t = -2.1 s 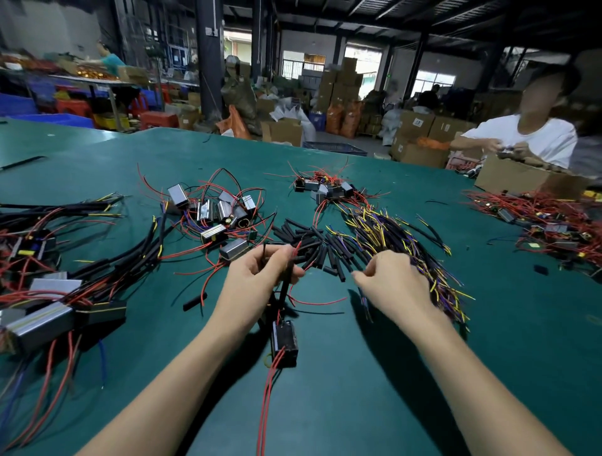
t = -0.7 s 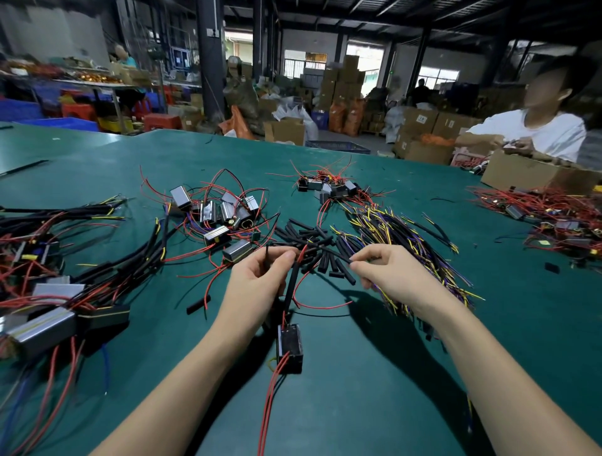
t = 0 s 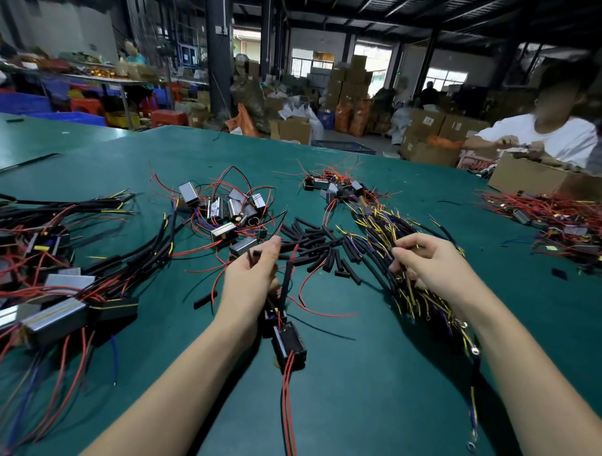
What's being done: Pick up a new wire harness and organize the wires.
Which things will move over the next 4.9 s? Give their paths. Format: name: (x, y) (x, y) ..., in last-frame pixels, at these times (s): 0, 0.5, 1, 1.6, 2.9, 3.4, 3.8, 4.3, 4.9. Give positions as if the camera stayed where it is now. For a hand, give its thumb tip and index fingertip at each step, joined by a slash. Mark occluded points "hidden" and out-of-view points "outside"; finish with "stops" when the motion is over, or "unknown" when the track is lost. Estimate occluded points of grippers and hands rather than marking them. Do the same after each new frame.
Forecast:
black-sleeved yellow and purple wire harness: (406, 273) (382, 221) (367, 229) (366, 235) (352, 240) (358, 238) (359, 243) (367, 244) (360, 248)
left hand: (275, 234)/(285, 253) (298, 251)/(315, 258) (309, 251)/(315, 264) (307, 253)/(307, 268) (298, 245)/(302, 261) (291, 246)/(305, 248) (292, 244)/(297, 249) (293, 247)/(298, 251) (284, 247)/(288, 252)
right hand: (392, 249)/(391, 249) (374, 222)/(374, 217) (358, 229)/(351, 225) (351, 237)/(345, 233) (336, 244)/(331, 240) (354, 240)/(355, 230) (347, 248)/(349, 237) (349, 251)/(353, 243) (337, 257)/(334, 252)

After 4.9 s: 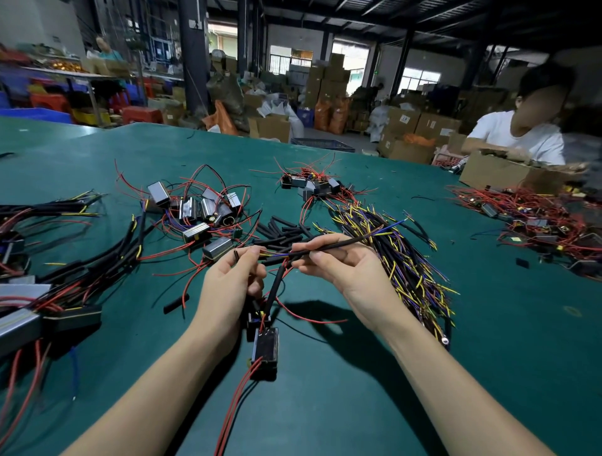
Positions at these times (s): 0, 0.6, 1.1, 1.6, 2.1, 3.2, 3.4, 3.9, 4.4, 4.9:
black module assembly with red wires: (264, 346) (266, 345) (264, 346) (268, 346) (276, 351) stops
black-sleeved yellow and purple wire harness: (334, 245) (421, 194) hidden hidden hidden hidden hidden hidden hidden hidden
black-sleeved yellow and purple wire harness: hidden hidden hidden (360, 221) (346, 271) (350, 287) (360, 261) (351, 237) (348, 248) (340, 260)
left hand: (258, 247)/(262, 252) (252, 242)/(267, 245) (253, 244)/(269, 244) (255, 242)/(281, 239) (281, 255)/(289, 254) (290, 259)/(295, 249) (293, 255)/(303, 261) (298, 257)/(303, 267) (283, 255)/(289, 276) (293, 253)/(300, 269)
right hand: (312, 255)/(308, 249) (412, 195)/(404, 209) (395, 224)/(403, 232) (366, 210)/(368, 221) (298, 246)/(302, 260) (314, 246)/(309, 250) (369, 201)/(348, 204) (381, 209)/(361, 221) (296, 244)/(294, 241) (308, 249)/(305, 257)

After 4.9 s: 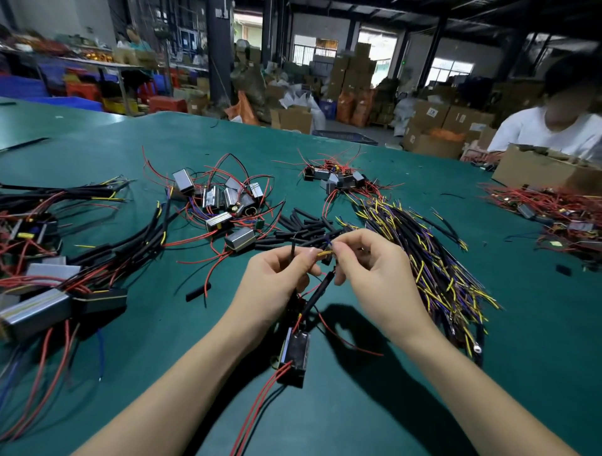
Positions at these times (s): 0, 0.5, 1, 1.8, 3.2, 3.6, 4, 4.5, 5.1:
black-sleeved yellow and purple wire harness: (367, 257) (368, 254) (366, 261) (368, 258) (378, 264) (377, 263) (420, 252) (383, 259) (396, 270)
left hand: (318, 247)/(324, 264) (305, 240)/(316, 242) (322, 241)/(325, 257) (311, 245)/(332, 241) (319, 254)/(319, 271) (328, 258)/(333, 262) (333, 262)/(324, 279) (338, 262)/(330, 270) (326, 250)/(326, 271)
right hand: (333, 244)/(330, 251) (332, 244)/(329, 250) (323, 253)/(326, 253) (329, 248)/(327, 256) (332, 254)/(331, 258) (338, 256)/(338, 264) (344, 242)/(348, 253) (340, 262)/(340, 268) (337, 256)/(341, 263)

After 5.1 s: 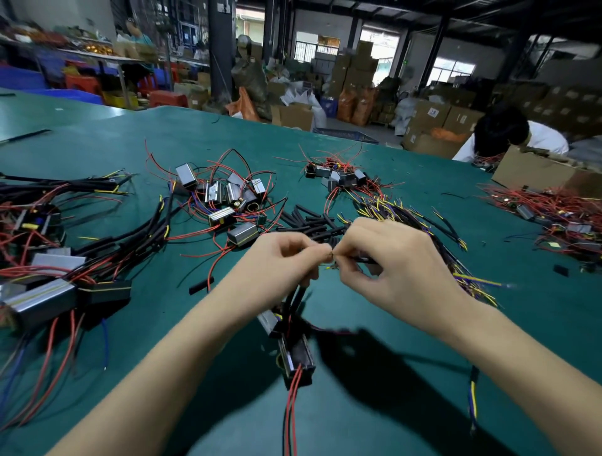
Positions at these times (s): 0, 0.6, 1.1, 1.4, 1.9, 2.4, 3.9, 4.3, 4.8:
black-sleeved yellow and purple wire harness: (400, 266) (425, 243) (387, 249) (436, 234) (389, 253) (396, 257) (405, 260) (401, 256) (404, 263)
left hand: (330, 246)/(330, 266) (327, 248)/(331, 264) (332, 246)/(336, 261) (330, 250)/(332, 272) (332, 248)/(340, 255) (348, 243)/(342, 266) (343, 262)/(350, 261) (333, 256)/(343, 255) (351, 249)/(348, 263)
right hand: (341, 252)/(345, 259) (341, 244)/(344, 254) (337, 251)/(338, 254) (347, 236)/(353, 246) (345, 249)/(340, 253) (353, 254)/(354, 252) (358, 255)/(349, 252) (355, 248)/(356, 228) (348, 260)/(352, 262)

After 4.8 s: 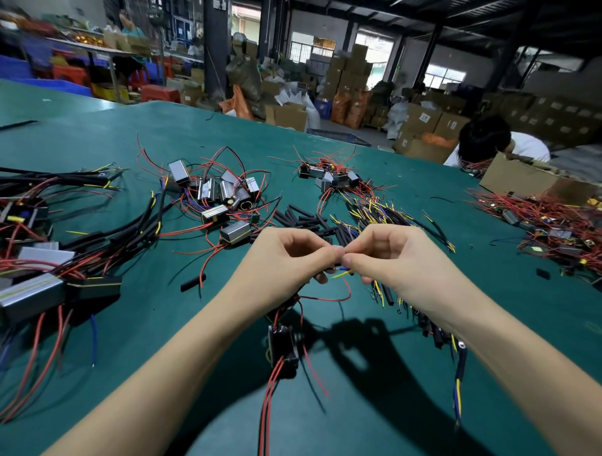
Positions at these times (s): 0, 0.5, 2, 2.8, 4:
black module assembly with red wires: (282, 343) (275, 344) (283, 360) (279, 354) (280, 350)
black-sleeved yellow and purple wire harness: (395, 263) (374, 272) (389, 275) (392, 295) (404, 314)
left hand: (343, 248)/(340, 262) (337, 262)/(331, 274) (348, 264)/(344, 267) (346, 277)/(344, 271) (348, 275)/(335, 275)
right hand: (340, 259)/(344, 261) (342, 270)/(343, 272) (347, 263)/(356, 273) (338, 275)/(344, 288) (342, 273)/(338, 285)

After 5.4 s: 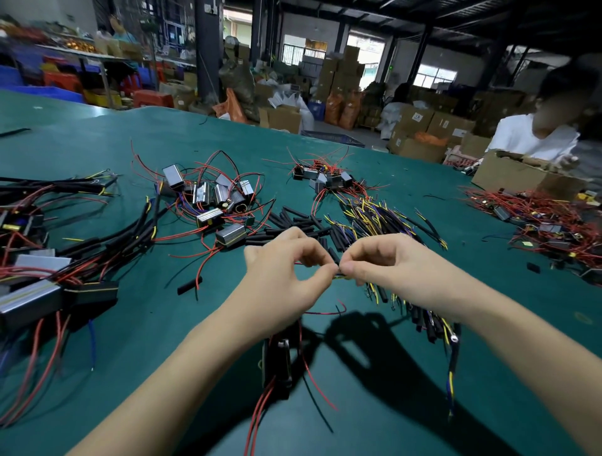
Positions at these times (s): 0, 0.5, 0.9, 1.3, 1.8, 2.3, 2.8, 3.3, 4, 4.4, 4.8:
black module assembly with red wires: (280, 355) (277, 359) (278, 358) (278, 355) (278, 355) (278, 357) (279, 360) (276, 361) (274, 363) stops
black-sleeved yellow and purple wire harness: (395, 282) (385, 260) (389, 268) (397, 267) (395, 271) (392, 267) (399, 265) (392, 267) (390, 265) (388, 271) (382, 286)
left hand: (345, 263)/(339, 274) (322, 265)/(321, 277) (318, 287)/(312, 287) (322, 276)/(320, 274) (323, 271)/(326, 271) (333, 272)/(339, 268) (346, 271)/(346, 271) (347, 272)/(345, 259) (329, 281)/(329, 287) (332, 280)/(343, 278) (337, 284)/(341, 285)
right hand: (337, 267)/(338, 276) (337, 256)/(338, 261) (342, 260)/(346, 260) (356, 263)/(354, 263) (351, 268)/(351, 270) (345, 263)/(347, 269) (361, 264)/(358, 255) (342, 273)/(337, 268) (348, 271)/(348, 273) (343, 278)/(346, 277) (351, 269)/(347, 279)

